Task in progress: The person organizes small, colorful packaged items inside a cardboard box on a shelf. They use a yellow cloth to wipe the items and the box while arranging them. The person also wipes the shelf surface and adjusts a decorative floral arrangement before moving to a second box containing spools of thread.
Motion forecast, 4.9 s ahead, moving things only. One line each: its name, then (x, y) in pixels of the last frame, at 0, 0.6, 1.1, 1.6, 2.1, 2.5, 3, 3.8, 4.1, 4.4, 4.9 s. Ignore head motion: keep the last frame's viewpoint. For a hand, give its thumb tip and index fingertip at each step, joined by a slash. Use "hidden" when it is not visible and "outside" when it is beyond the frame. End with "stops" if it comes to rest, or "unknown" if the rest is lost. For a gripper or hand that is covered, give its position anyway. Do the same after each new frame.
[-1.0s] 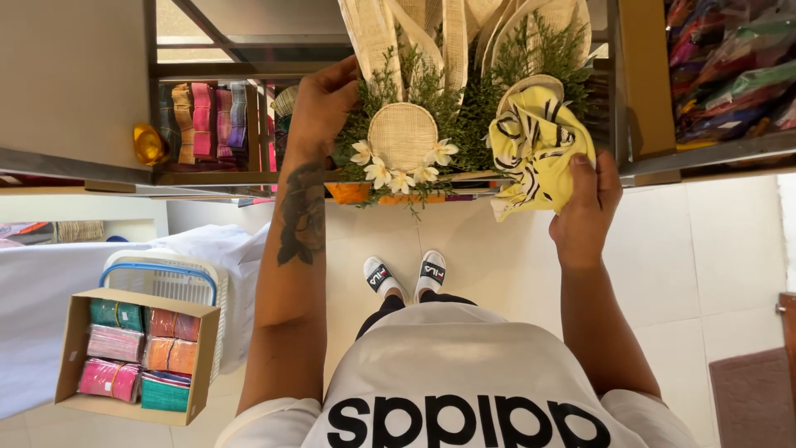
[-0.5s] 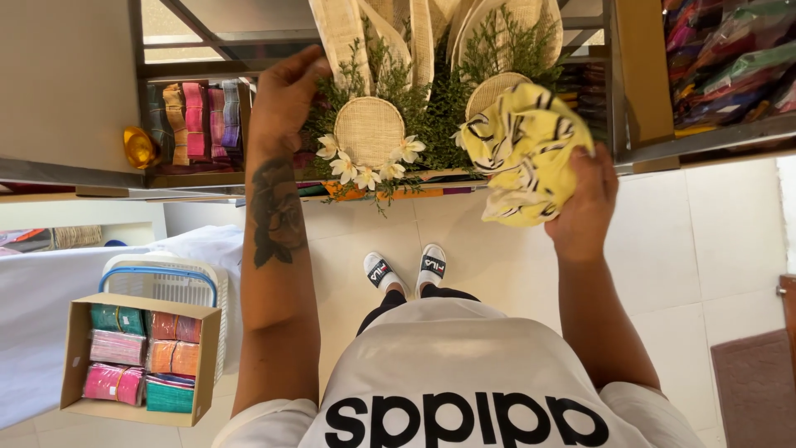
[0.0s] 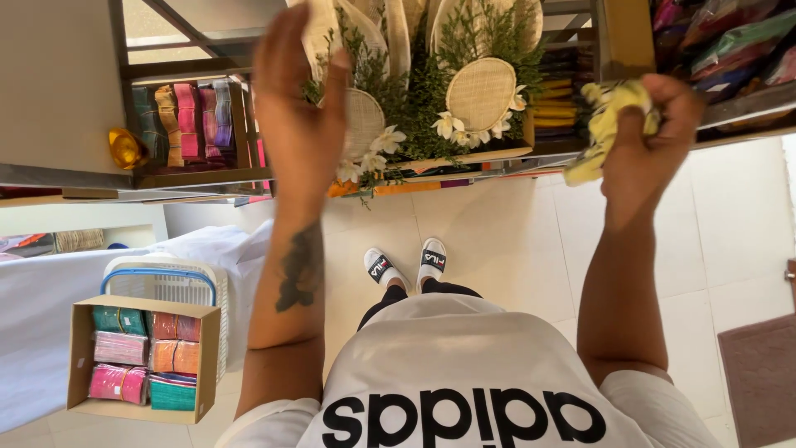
yellow cloth with black stripes: (612, 127) (609, 196) (612, 165) (612, 167) (597, 188) (583, 133) (405, 242) (133, 400) outside outside (192, 436)
cardboard box of pink, green and orange packets: (143, 357) (143, 357) (143, 357) (143, 357) (143, 357) (143, 357) (143, 357) (143, 357) (143, 357) (143, 357) (168, 438)
left hand: (344, 54)/(306, 9) (606, 99)/(602, 62) (620, 73)/(616, 43) (618, 79)/(613, 49) (602, 100)/(597, 75) (553, 156)/(545, 132) (403, 216)/(406, 208) (122, 406)/(125, 391) outside outside outside
right hand: (630, 114)/(653, 80) (718, 138)/(653, 156) (676, 113)/(647, 128) (675, 116)/(654, 125) (646, 139)/(632, 148) (627, 111)/(625, 109) (403, 252)/(400, 238) (150, 407)/(130, 386) outside (163, 442)/(155, 418) (193, 415)/(186, 402)

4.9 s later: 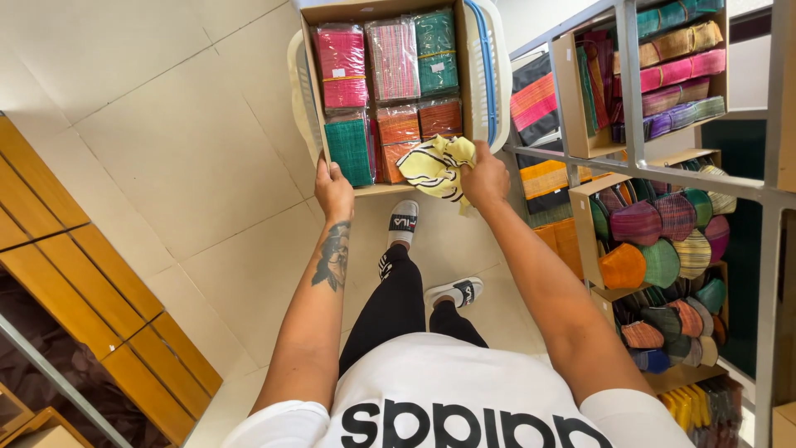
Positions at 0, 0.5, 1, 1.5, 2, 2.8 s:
yellow cloth with black stripes: (437, 167) (464, 180) (541, 221) (549, 258) (556, 277) (595, 268)
cardboard box of pink, green and orange packets: (391, 100) (416, 93) (505, 97) (545, 113) (558, 115) (643, 107)
left hand: (334, 163)/(324, 148) (354, 165)/(346, 148) (436, 159)/(427, 138) (459, 167)/(465, 142) (467, 179)/(477, 152) (544, 139)/(595, 105)
right hand: (464, 165)/(474, 147) (498, 187)/(506, 163) (572, 244)/(597, 216) (570, 288)/(607, 269) (576, 310)/(614, 294) (605, 309)/(652, 300)

